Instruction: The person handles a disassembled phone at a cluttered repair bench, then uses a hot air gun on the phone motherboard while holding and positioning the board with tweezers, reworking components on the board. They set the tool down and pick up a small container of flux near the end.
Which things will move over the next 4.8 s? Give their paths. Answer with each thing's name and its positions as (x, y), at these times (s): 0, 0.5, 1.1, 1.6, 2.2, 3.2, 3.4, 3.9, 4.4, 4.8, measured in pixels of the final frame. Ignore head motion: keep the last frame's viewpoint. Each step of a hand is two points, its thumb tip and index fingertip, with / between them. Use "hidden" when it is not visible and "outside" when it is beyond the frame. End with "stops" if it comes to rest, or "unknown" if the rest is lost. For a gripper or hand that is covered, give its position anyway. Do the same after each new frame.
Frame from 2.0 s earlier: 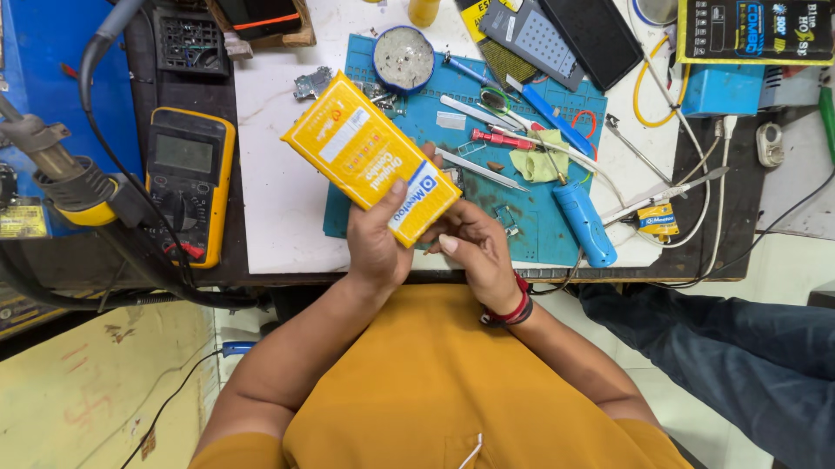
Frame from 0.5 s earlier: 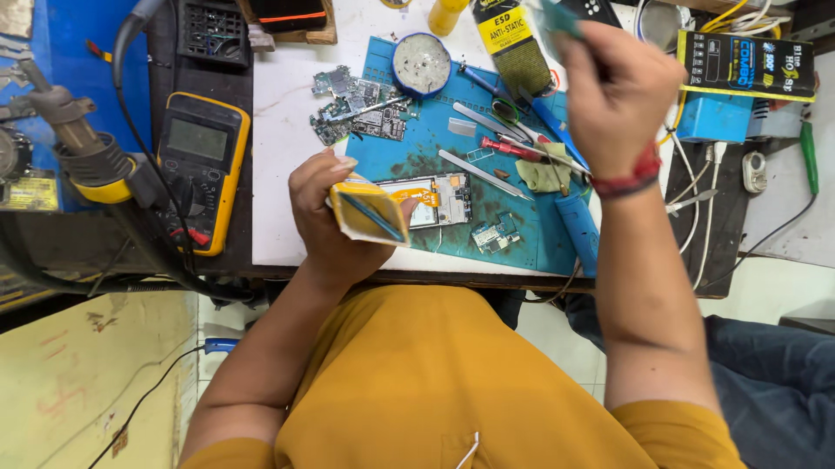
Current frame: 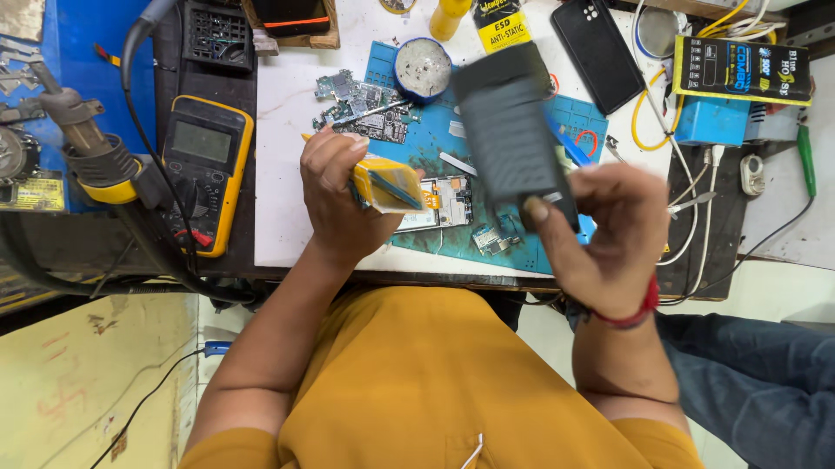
yellow padded pouch: (381, 184) (381, 180) (393, 169) (389, 150) (408, 128) (359, 153) (357, 153) (357, 169) (371, 180) (374, 171)
grey phone back panel: (513, 133) (466, 199) (451, 183) hidden hidden hidden hidden hidden hidden hidden
small SIM tray: (494, 144) (494, 144) (494, 144) (494, 144) (494, 144) (494, 144) (477, 176) (459, 164) hidden hidden
left hand: (421, 176)/(363, 149) (420, 182)/(357, 141) (424, 188)/(385, 134) (418, 153)/(386, 107) (367, 142)/(351, 103) (416, 165)/(374, 138) (416, 172)/(359, 125) (412, 174)/(319, 110) (423, 182)/(329, 124) (410, 170)/(354, 121)
right hand: (543, 207)/(577, 182) (559, 232)/(527, 204) (544, 212)/(490, 182) (350, 186)/(373, 66) (316, 227)/(365, 97) (492, 187)/(492, 166) (492, 183)/(498, 175) (467, 184)/(467, 172) (399, 190)/(401, 160) (387, 201)/(381, 148)

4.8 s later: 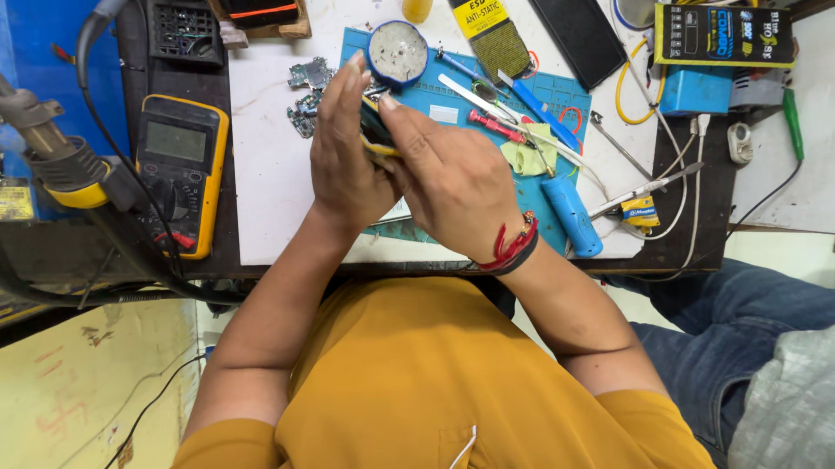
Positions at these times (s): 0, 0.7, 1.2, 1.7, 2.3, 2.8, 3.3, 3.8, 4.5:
disassembled phone frame with orange flex cable: (397, 211) (397, 211) (409, 189) (417, 187) (436, 207) (443, 206) (448, 207) (456, 197) (755, 186)
blue phone motherboard: (494, 218) (494, 218) (494, 218) (485, 220) (532, 173) (469, 167) (462, 175) (472, 166) (536, 174)
left hand: (409, 131)/(353, 75) (370, 213)/(310, 176) (403, 226)/(384, 162) (404, 229)/(384, 171) (423, 209)/(422, 193) (435, 212)/(429, 190) (431, 214)/(425, 194) (444, 204)/(439, 182) (358, 148)/(351, 127)
right hand: (390, 158)/(384, 96) outside (538, 135)/(536, 128) (471, 243)/(504, 197) (558, 174)/(557, 165) (488, 183)/(501, 156) (484, 182)/(493, 161) (493, 199)/(475, 194) (798, 206)/(744, 170)

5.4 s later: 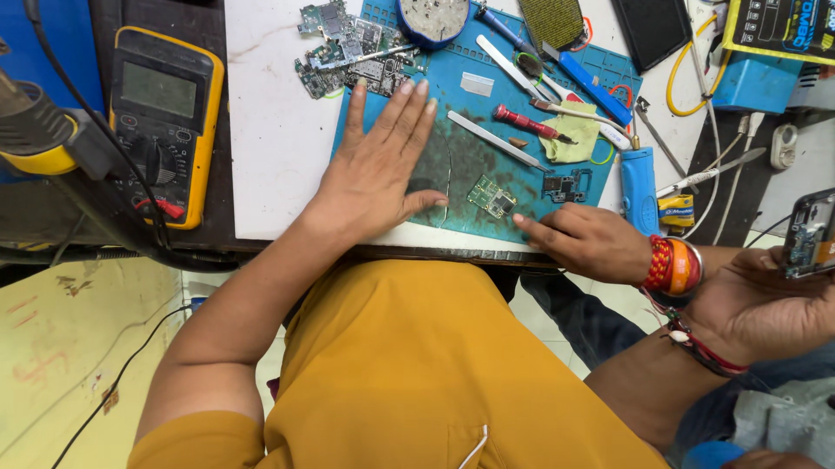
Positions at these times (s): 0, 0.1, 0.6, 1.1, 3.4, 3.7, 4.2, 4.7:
blue phone motherboard: (566, 186) (566, 186) (566, 186) (566, 186) (566, 186) (566, 186) (580, 196) (436, 191)
green circuit board: (492, 197) (492, 197) (492, 197) (492, 197) (492, 197) (510, 214) (488, 211) (386, 171)
left hand: (447, 200)/(429, 102) (455, 208)/(443, 104) (469, 204)/(487, 155) (469, 196)/(496, 163) (504, 235)/(501, 166) (518, 228)/(521, 165) (495, 229)/(496, 188) (390, 201)/(396, 148)
right hand: outside/(825, 257) outside/(827, 257) outside outside outside (545, 200)/(614, 179) (552, 201)/(610, 185) (441, 225)/(450, 172)

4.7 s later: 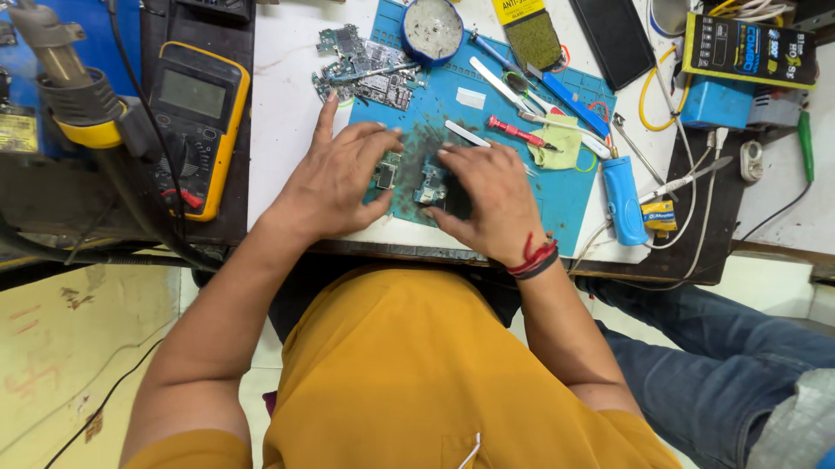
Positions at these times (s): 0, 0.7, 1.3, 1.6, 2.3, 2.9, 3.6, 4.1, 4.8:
blue phone motherboard: (433, 185) (433, 179) (419, 166) stops
silver tweezers: (475, 138) (543, 176) (548, 206) (525, 240) (503, 275) (423, 228) (420, 222) (453, 218) (455, 217)
hot air gun with yellow collar: (87, 120) (87, 120) (91, 116) (91, 115) (130, 130) (208, 175) (200, 166) stops
left hand: (391, 193)/(397, 142) (430, 203)/(436, 137) (169, 207)/(121, 198) (166, 206)/(131, 201) (199, 234)/(159, 220) (268, 248)/(225, 226) (264, 235)/(225, 216) stops
right hand: (438, 213)/(446, 159) (528, 160)/(532, 149) (523, 186)/(525, 175) (505, 226)/(503, 209) (481, 274)/(482, 256) (415, 235)/(413, 215) (413, 228)/(408, 210) (447, 213)/(445, 200) (448, 210)/(448, 198)

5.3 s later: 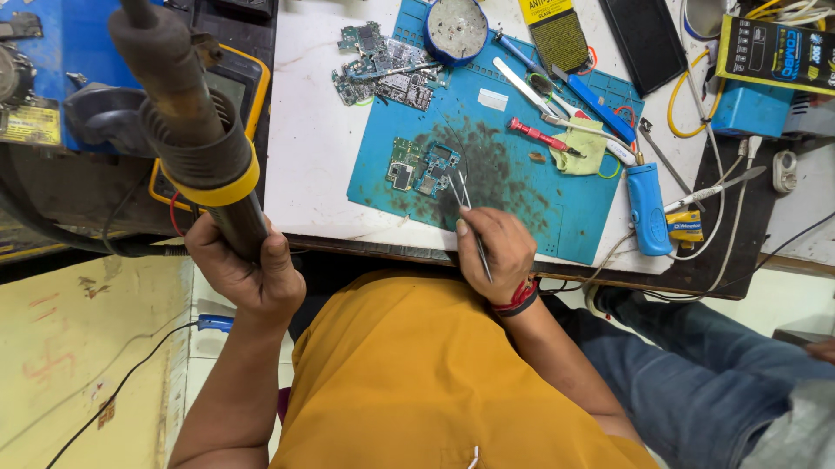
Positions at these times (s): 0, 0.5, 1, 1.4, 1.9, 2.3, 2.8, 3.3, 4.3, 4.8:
silver tweezers: (472, 227) (458, 238) (465, 228) (463, 232) (372, 326) (287, 271) (390, 206) (456, 164) (502, 195) (499, 195)
hot air gun with yellow collar: (211, 175) (204, 181) (194, 185) (182, 202) (246, 218) (341, 231) (359, 236) (339, 160) (417, 106) (418, 104)
left hand: (279, 239)/(238, 218) (274, 244)/(233, 220) (268, 249)/(225, 223) (256, 265)/(210, 239) (289, 292)/(229, 271) (315, 317)/(279, 298) (320, 321)/(300, 259) (271, 229)/(246, 190) (431, 22)/(424, 59) (431, 22)/(424, 59)
right hand: (463, 221)/(466, 208) (451, 226)/(451, 214) (458, 219)/(459, 206) (458, 223)/(460, 212) (379, 340)/(363, 347) (318, 297)/(274, 297) (358, 309)/(343, 310) (422, 196)/(443, 155) (479, 195)/(487, 177) (476, 195)/(485, 177)

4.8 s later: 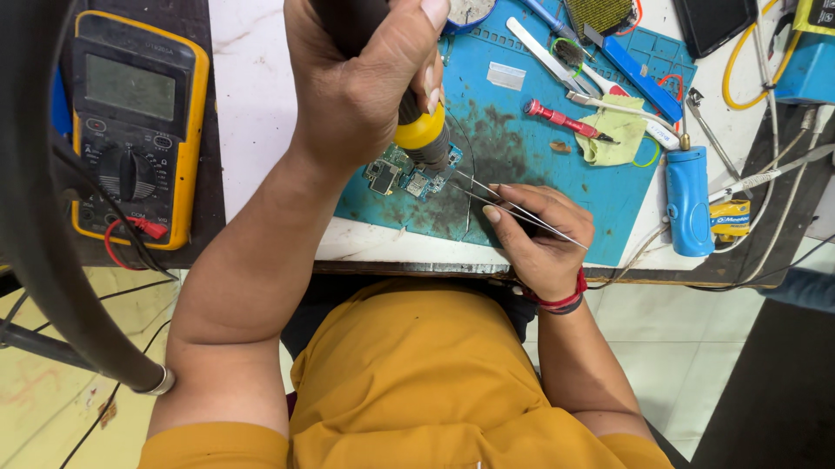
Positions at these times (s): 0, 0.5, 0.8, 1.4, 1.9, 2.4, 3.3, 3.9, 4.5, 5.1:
left hand: (434, 1)/(424, 60) (431, 4)/(426, 58) (433, 4)/(428, 58) (434, 8)/(433, 57) (434, 6)/(432, 60) (437, 6)/(431, 63) (443, 12)/(426, 60) (443, 17)/(409, 50) (442, 10)/(411, 49) (437, 19)/(411, 56)

